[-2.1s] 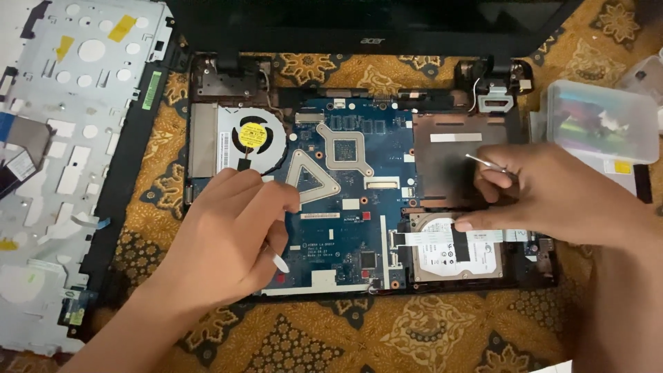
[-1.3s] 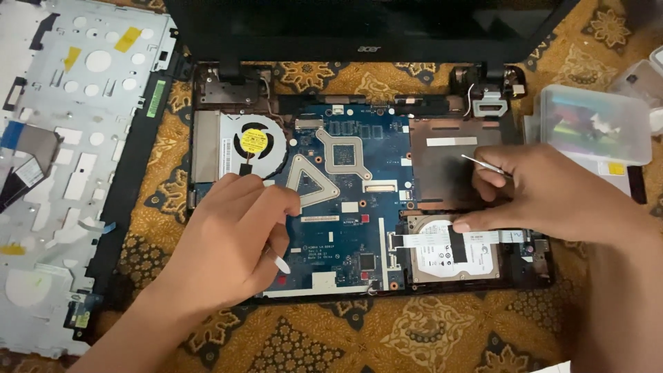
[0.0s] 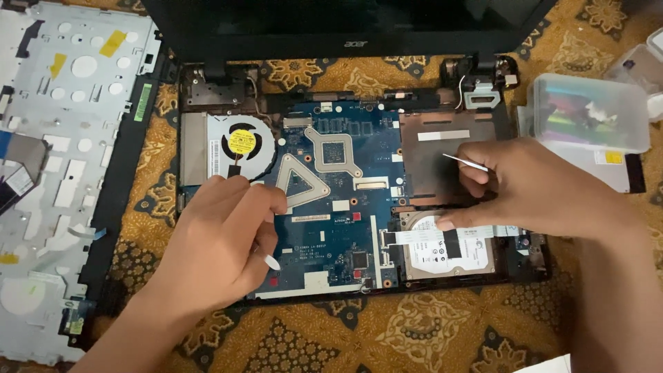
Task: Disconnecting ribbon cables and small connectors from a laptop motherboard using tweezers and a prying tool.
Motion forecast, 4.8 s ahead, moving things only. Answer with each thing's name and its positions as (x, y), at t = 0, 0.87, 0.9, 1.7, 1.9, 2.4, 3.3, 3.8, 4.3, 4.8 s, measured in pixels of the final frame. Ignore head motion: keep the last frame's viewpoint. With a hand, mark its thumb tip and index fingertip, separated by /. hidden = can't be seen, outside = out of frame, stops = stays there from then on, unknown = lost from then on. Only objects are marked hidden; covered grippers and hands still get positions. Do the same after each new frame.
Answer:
thin metal tweezers: (470, 164) (478, 182) (478, 183) (474, 185) (475, 184) (522, 130) (351, 181) (371, 215) (375, 221) (372, 221)
white-tipped prying tool: (267, 258) (268, 255) (268, 256) (268, 256) (268, 260) (148, 277) (163, 216) (204, 246) (204, 247) hidden
left hand: (259, 217)/(281, 214) (255, 217)/(281, 214) (255, 218)/(281, 214) (255, 218)/(281, 212) (260, 220)/(282, 214) (175, 212)/(195, 198) (167, 233)/(171, 220) (194, 251)/(208, 232) (196, 247)/(209, 222) (194, 245)/(217, 210)
right hand: (441, 227)/(490, 199) (478, 261)/(496, 211) (478, 261)/(497, 211) (480, 260)/(497, 212) (473, 262)/(499, 212) (474, 145)/(521, 160) (348, 197)/(333, 185) (360, 227)/(356, 213) (372, 228)/(365, 215) (372, 227)/(365, 216)

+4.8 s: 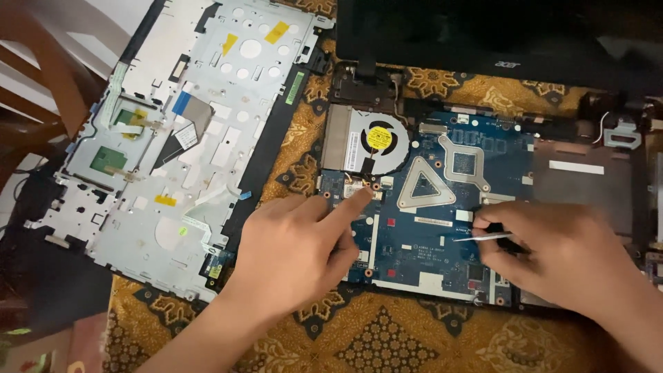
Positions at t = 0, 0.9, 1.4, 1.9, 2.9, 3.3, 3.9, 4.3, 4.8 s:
left hand: (338, 223)/(368, 196) (331, 211)/(362, 182) (336, 209)/(361, 180) (334, 210)/(356, 181) (336, 209)/(359, 186) (337, 211)/(360, 185) (338, 208)/(361, 187) stops

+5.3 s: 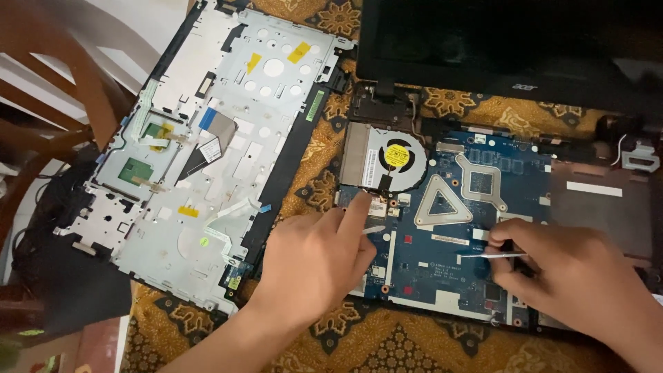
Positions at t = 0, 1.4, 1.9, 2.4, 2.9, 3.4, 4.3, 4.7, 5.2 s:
left hand: (355, 227)/(365, 198) (359, 228)/(379, 199) (356, 233)/(383, 202) (354, 232)/(379, 203) (354, 236)/(369, 197) stops

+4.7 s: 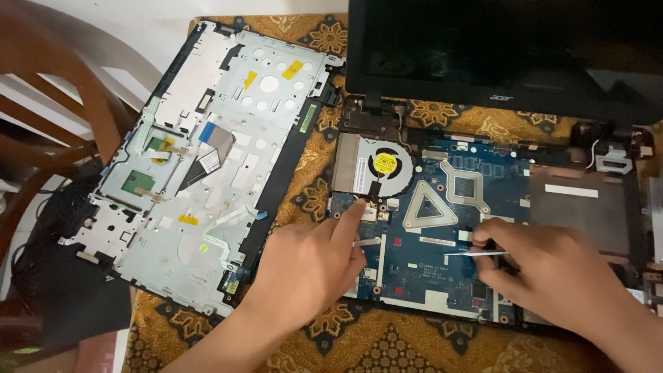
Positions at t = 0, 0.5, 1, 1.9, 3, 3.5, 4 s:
left hand: (348, 239)/(360, 203) (348, 239)/(360, 204) (348, 240)/(359, 206) (353, 245)/(355, 215) (356, 249)/(374, 221) (352, 245)/(373, 216) (354, 246)/(374, 214)

